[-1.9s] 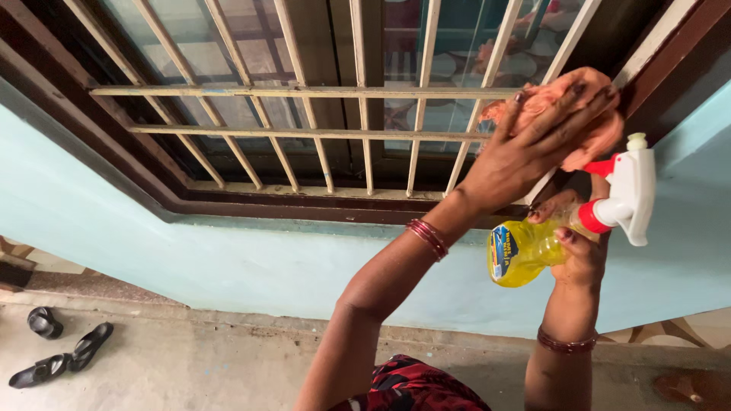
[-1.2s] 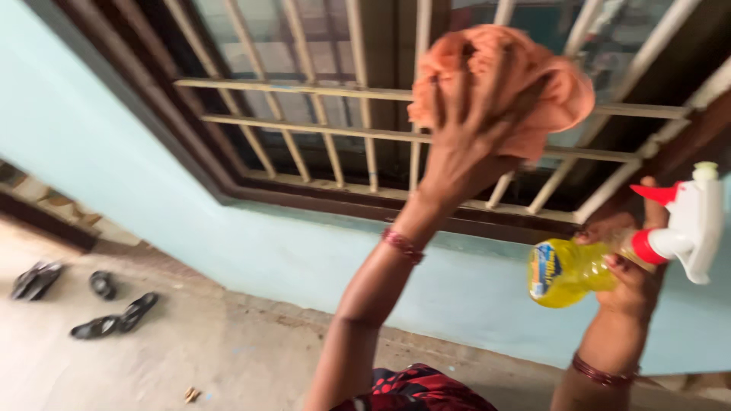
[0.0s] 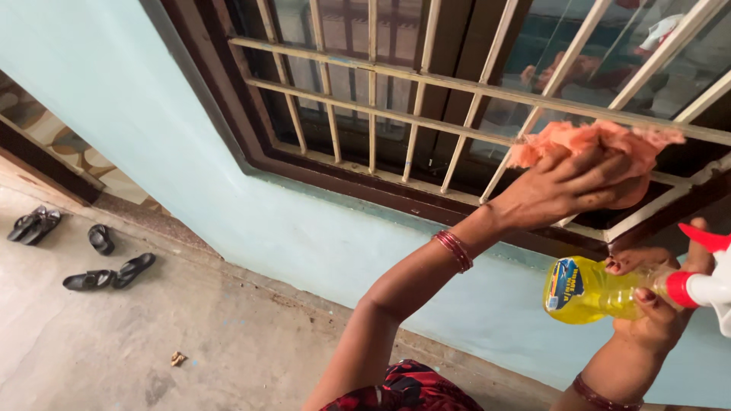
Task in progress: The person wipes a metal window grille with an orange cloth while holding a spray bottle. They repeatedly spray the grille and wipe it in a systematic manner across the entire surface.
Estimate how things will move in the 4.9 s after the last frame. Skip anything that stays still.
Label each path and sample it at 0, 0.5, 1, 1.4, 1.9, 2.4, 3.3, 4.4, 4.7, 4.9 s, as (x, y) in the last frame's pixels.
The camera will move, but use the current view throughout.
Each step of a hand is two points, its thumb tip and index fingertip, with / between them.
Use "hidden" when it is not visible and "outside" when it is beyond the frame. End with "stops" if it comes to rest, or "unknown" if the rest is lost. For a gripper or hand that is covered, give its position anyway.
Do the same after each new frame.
orange cloth: (596, 158) (323, 94) (373, 82) (384, 75) (288, 66) (304, 115) (322, 116) (348, 127) (345, 150) (345, 148)
yellow spray bottle with white and red trigger: (642, 290) (610, 283) (548, 246) (452, 217) (456, 217) (462, 220) (459, 226) (457, 228) stops
left hand: (586, 194)/(625, 177) (353, 104)/(322, 80) (365, 98)/(350, 64) (367, 112)/(388, 97) (300, 95)/(279, 66) (306, 139)/(291, 114) (311, 114)/(308, 93) (357, 125)/(342, 112) (354, 160)/(327, 133) (351, 160)/(327, 126)
right hand: (635, 292)/(690, 238) (595, 284)/(622, 261) (524, 235)/(570, 194) (428, 215)/(487, 154) (436, 214)/(492, 160) (442, 219)/(505, 169) (436, 225)/(502, 178) (430, 229)/(502, 178) stops

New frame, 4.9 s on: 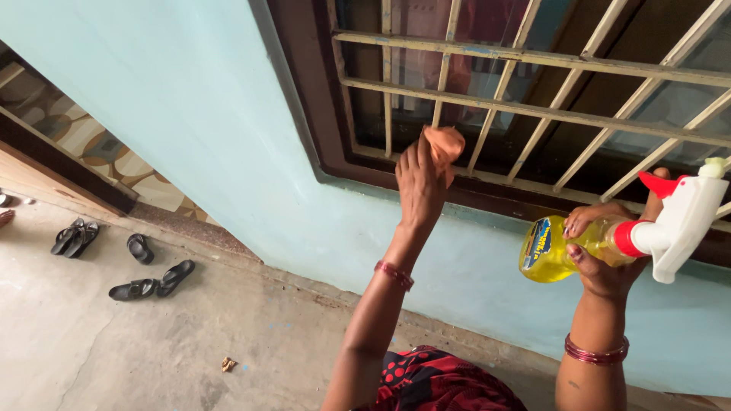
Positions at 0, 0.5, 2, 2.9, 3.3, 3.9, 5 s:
orange cloth: (442, 151) (443, 130) (535, 147) (542, 177) (587, 158) (621, 191) (725, 168)
yellow spray bottle with white and red trigger: (602, 241) (602, 247) (608, 248) (679, 243) outside outside outside
left hand: (446, 163)/(423, 128) (449, 139)/(429, 119) (531, 161)/(517, 119) (521, 199)/(540, 147) (604, 169)/(581, 140) (608, 210)/(621, 163) (715, 189)/(721, 142)
right hand: (569, 241)/(655, 185) (568, 246)/(656, 189) (571, 249)/(664, 185) (645, 236)/outside outside outside outside

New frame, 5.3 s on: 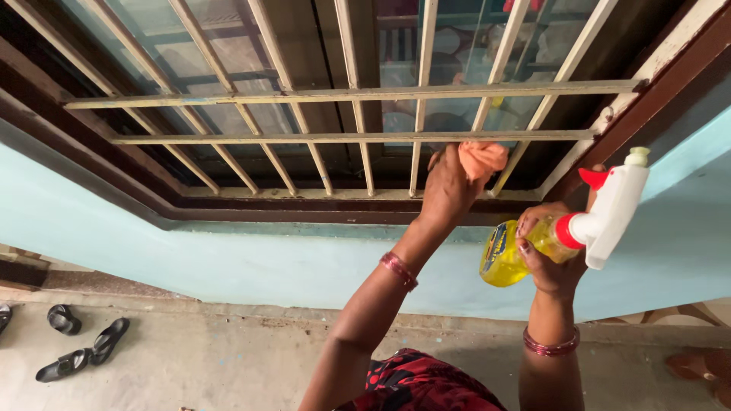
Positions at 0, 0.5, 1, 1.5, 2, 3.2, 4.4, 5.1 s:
orange cloth: (480, 160) (467, 209) (534, 161) (492, 204) (509, 189) (489, 143) (435, 154) (377, 154)
yellow spray bottle with white and red trigger: (552, 236) (560, 243) (570, 250) (578, 261) (587, 256) (569, 261) (502, 229) (474, 233)
left hand: (479, 178)/(461, 145) (466, 226)/(470, 192) (529, 181)/(513, 139) (505, 231)/(519, 203) (530, 207)/(539, 191) (497, 171)/(512, 125) (450, 181)/(462, 139) (390, 176)/(392, 136)
right hand: (520, 236)/(602, 179) (527, 240)/(613, 188) (534, 248)/(627, 196) (543, 252)/(641, 206) (557, 253)/(634, 210) (533, 255)/(627, 209) (470, 231)/(541, 168) (444, 235)/(515, 173)

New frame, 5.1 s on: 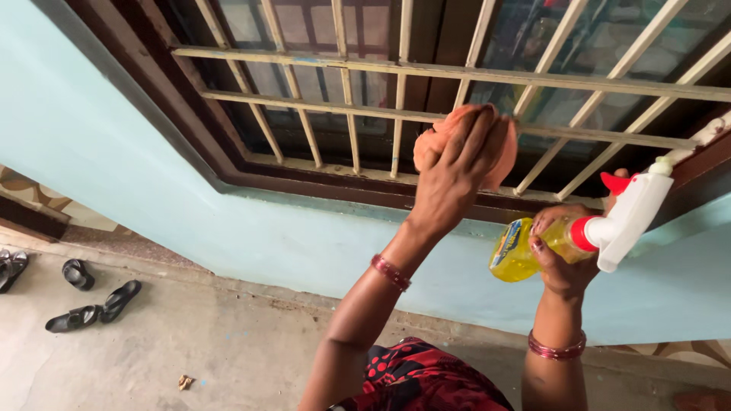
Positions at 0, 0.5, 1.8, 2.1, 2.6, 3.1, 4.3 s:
orange cloth: (468, 146) (415, 144) (322, 130) (323, 138) (293, 115) (282, 121) (241, 140)
yellow spray bottle with white and red trigger: (568, 237) (513, 225) (430, 210) (396, 205) (405, 210) (404, 211) (413, 218)
left hand: (476, 171)/(492, 129) (443, 146)/(442, 117) (339, 139)/(329, 98) (339, 147)/(330, 107) (308, 119)/(292, 82) (286, 120)/(285, 97) (244, 140)/(221, 108)
right hand: (535, 236)/(623, 182) (485, 230)/(509, 208) (403, 219)/(446, 138) (371, 209)/(413, 132) (380, 219)/(423, 145) (382, 219)/(426, 145) (387, 223)/(436, 153)

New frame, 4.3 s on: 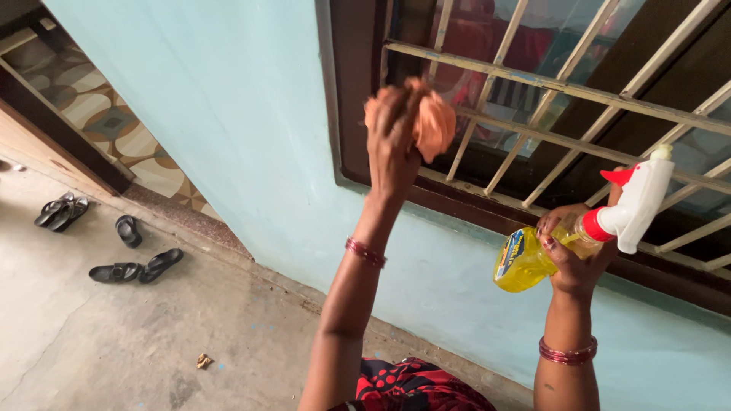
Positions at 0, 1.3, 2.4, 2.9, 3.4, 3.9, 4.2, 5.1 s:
orange cloth: (416, 119) (459, 89) (415, 182) (438, 176) (485, 151) (469, 175) (512, 204) (555, 203)
yellow spray bottle with white and red trigger: (573, 236) (573, 240) (571, 241) (568, 241) (566, 243) (574, 237) (652, 256) (698, 277)
left hand: (412, 120)/(418, 84) (458, 122)/(471, 75) (422, 196)/(425, 171) (443, 193)/(445, 163) (479, 171)/(499, 138) (471, 200)/(482, 171) (509, 226)/(526, 200) (551, 218)/(562, 196)
right hand: (547, 235)/(616, 178) (544, 241)/(617, 187) (539, 242)/(566, 217) (537, 242)/(605, 193) (537, 240)/(582, 196) (544, 231)/(613, 189) (623, 247)/(710, 219) (663, 265)/outside

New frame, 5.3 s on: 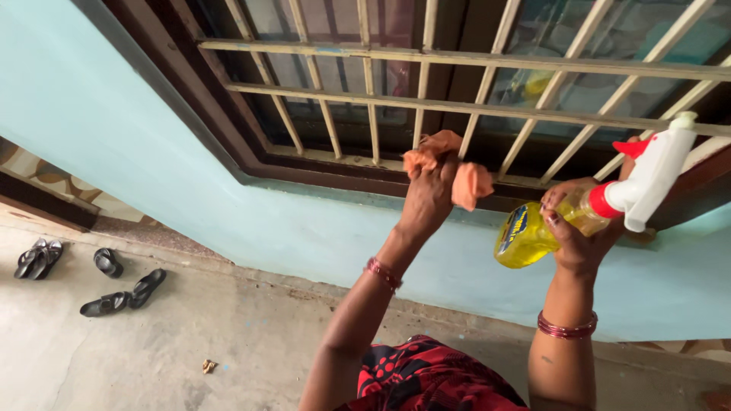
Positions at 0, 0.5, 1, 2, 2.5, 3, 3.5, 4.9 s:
orange cloth: (448, 167) (469, 166) (472, 172) (472, 205) (493, 192) (523, 207) (529, 221) (572, 221)
yellow spray bottle with white and red trigger: (583, 212) (576, 225) (593, 230) (637, 241) (661, 238) (686, 243) (700, 250) (724, 263)
left hand: (451, 181)/(454, 150) (478, 191)/(492, 163) (487, 183)/(466, 143) (477, 215)/(485, 181) (494, 203)/(504, 171) (526, 206)/(537, 175) (537, 229)/(553, 196) (598, 233)/(624, 208)
right hand: (550, 211)/(630, 157) (538, 227)/(559, 202) (554, 231)/(632, 169) (596, 231)/(629, 218) (623, 228)/(666, 205) (652, 234)/outside (666, 239)/outside (687, 256)/outside

